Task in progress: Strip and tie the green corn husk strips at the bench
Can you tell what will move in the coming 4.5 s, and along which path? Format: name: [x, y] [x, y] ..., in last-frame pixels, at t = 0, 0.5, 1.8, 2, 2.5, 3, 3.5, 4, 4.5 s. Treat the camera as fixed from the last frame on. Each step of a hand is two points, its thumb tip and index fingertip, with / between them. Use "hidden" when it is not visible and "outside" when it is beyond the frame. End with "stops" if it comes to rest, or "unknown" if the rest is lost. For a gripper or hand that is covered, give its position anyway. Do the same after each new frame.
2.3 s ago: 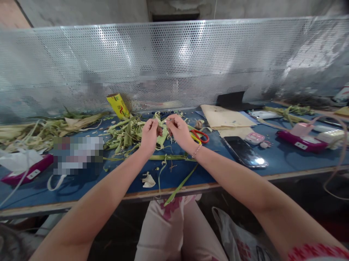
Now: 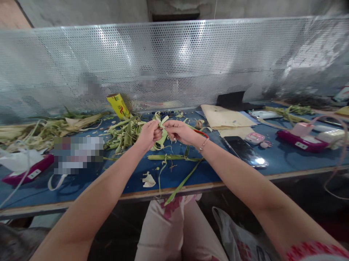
knotted green corn husk strips: [161, 126] [163, 129] [162, 130] [163, 130] [166, 127] [167, 130] [167, 133] stops
left hand: [161, 119]/[155, 130] [166, 123]/[158, 133] [164, 124]/[164, 132] [164, 125]/[164, 131] [167, 126]/[166, 128] [168, 130]/[164, 128] [167, 138]/[165, 138] [166, 141]/[168, 140] [162, 135]/[164, 135]
right hand: [165, 130]/[163, 129] [164, 134]/[166, 132] [165, 131]/[166, 135] [165, 133]/[166, 135] [167, 130]/[167, 130] [170, 130]/[170, 132] [172, 133]/[171, 138] [173, 135]/[169, 139] [172, 131]/[162, 124]

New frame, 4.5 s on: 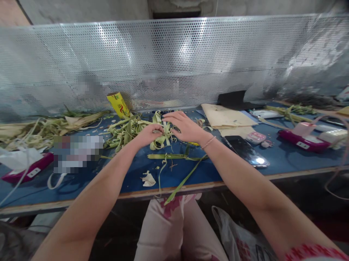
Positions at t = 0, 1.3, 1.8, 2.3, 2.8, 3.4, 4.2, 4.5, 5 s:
left hand: [162, 134]/[164, 134] [167, 134]/[162, 136] [166, 131]/[163, 133] [169, 131]/[165, 133] [164, 127]/[161, 134] [161, 125]/[159, 132] [162, 125]/[160, 132] [163, 127]/[162, 134] [168, 131]/[164, 132]
right hand: [172, 130]/[162, 123] [171, 132]/[170, 136] [167, 136]/[173, 139] [169, 134]/[170, 136] [169, 130]/[167, 132] [169, 131]/[167, 133] [169, 131]/[167, 133] [169, 130]/[168, 123] [168, 131]/[169, 134]

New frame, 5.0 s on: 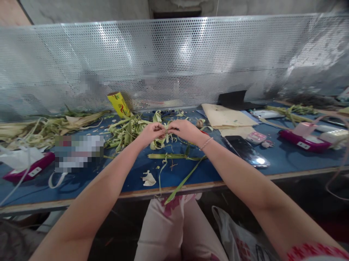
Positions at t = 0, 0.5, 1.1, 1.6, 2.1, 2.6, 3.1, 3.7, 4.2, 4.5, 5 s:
left hand: [169, 130]/[165, 132] [165, 130]/[164, 133] [164, 129]/[165, 130] [167, 128]/[161, 123] [159, 119]/[157, 126] [165, 124]/[162, 131] [158, 128]/[156, 125] [169, 132]/[168, 130] [167, 125]/[164, 128] stops
right hand: [169, 131]/[169, 134] [170, 129]/[167, 132] [170, 128]/[167, 130] [171, 125]/[172, 126] [172, 120]/[171, 121] [166, 131]/[162, 127] [175, 125]/[170, 124] [165, 126]/[167, 131] [169, 126]/[169, 127] [169, 126]/[168, 127] [168, 124]/[169, 124]

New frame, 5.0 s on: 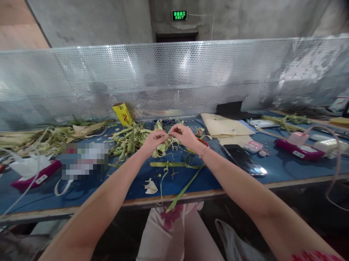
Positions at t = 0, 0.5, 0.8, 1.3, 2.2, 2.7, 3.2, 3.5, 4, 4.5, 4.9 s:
left hand: [169, 137]/[168, 137] [166, 135]/[167, 135] [164, 139]/[161, 132] [163, 133]/[156, 128] [166, 138]/[159, 133] [167, 134]/[165, 133] [167, 136]/[165, 132] [165, 137]/[164, 127] [164, 135]/[162, 128] [164, 135]/[161, 133] [166, 135]/[162, 132]
right hand: [170, 133]/[171, 133] [171, 132]/[172, 131] [170, 134]/[171, 135] [171, 137]/[168, 139] [168, 136]/[166, 138] [171, 133]/[167, 134] [175, 128]/[168, 127] [172, 135]/[167, 133] [169, 138]/[165, 137] [168, 136]/[167, 134] [169, 133]/[169, 131]

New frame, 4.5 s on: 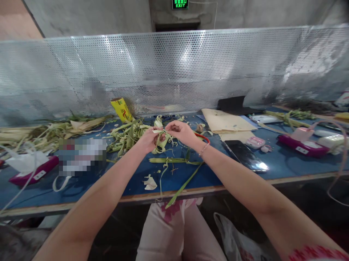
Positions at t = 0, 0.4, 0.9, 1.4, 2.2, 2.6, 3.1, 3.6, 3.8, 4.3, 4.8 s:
knotted green corn husk strips: [162, 133] [166, 131] [168, 131] [168, 133] [168, 134] [168, 133] [170, 133] [165, 130] stops
left hand: [163, 131]/[160, 129] [165, 130]/[161, 128] [170, 132]/[165, 129] [172, 137]/[170, 141] [171, 141]/[171, 141] [171, 141]/[171, 141] [174, 136]/[173, 137] [169, 132]/[167, 133] [166, 131]/[166, 131] [162, 132]/[163, 130] [165, 129]/[165, 130]
right hand: [167, 132]/[167, 130] [169, 128]/[168, 126] [170, 126]/[169, 125] [170, 132]/[175, 138] [168, 131]/[174, 138] [169, 130]/[175, 136] [172, 123]/[178, 130] [177, 128]/[168, 124] [176, 132]/[165, 126] [170, 131]/[169, 134] [174, 126]/[171, 124]

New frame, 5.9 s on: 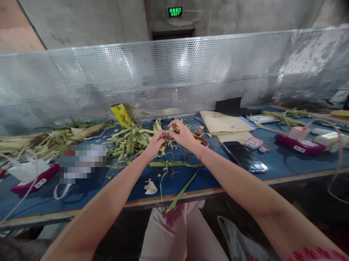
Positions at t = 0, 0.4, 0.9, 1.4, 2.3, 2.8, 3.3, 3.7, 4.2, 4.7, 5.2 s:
left hand: [169, 139]/[168, 137] [167, 132]/[165, 133] [164, 131]/[163, 134] [167, 134]/[163, 134] [165, 131]/[161, 134] [168, 136]/[166, 136] [169, 135]/[164, 135] [165, 131]/[162, 135] [169, 135]/[166, 138] [169, 135]/[165, 138] [166, 133]/[163, 134]
right hand: [170, 132]/[169, 128] [171, 129]/[164, 130] [168, 138]/[161, 134] [166, 132]/[168, 134] [168, 128]/[164, 131] [165, 133]/[166, 131] [165, 131]/[169, 133] [167, 130]/[169, 131] [166, 129]/[167, 130] [166, 130]/[166, 127] [168, 129]/[165, 132]

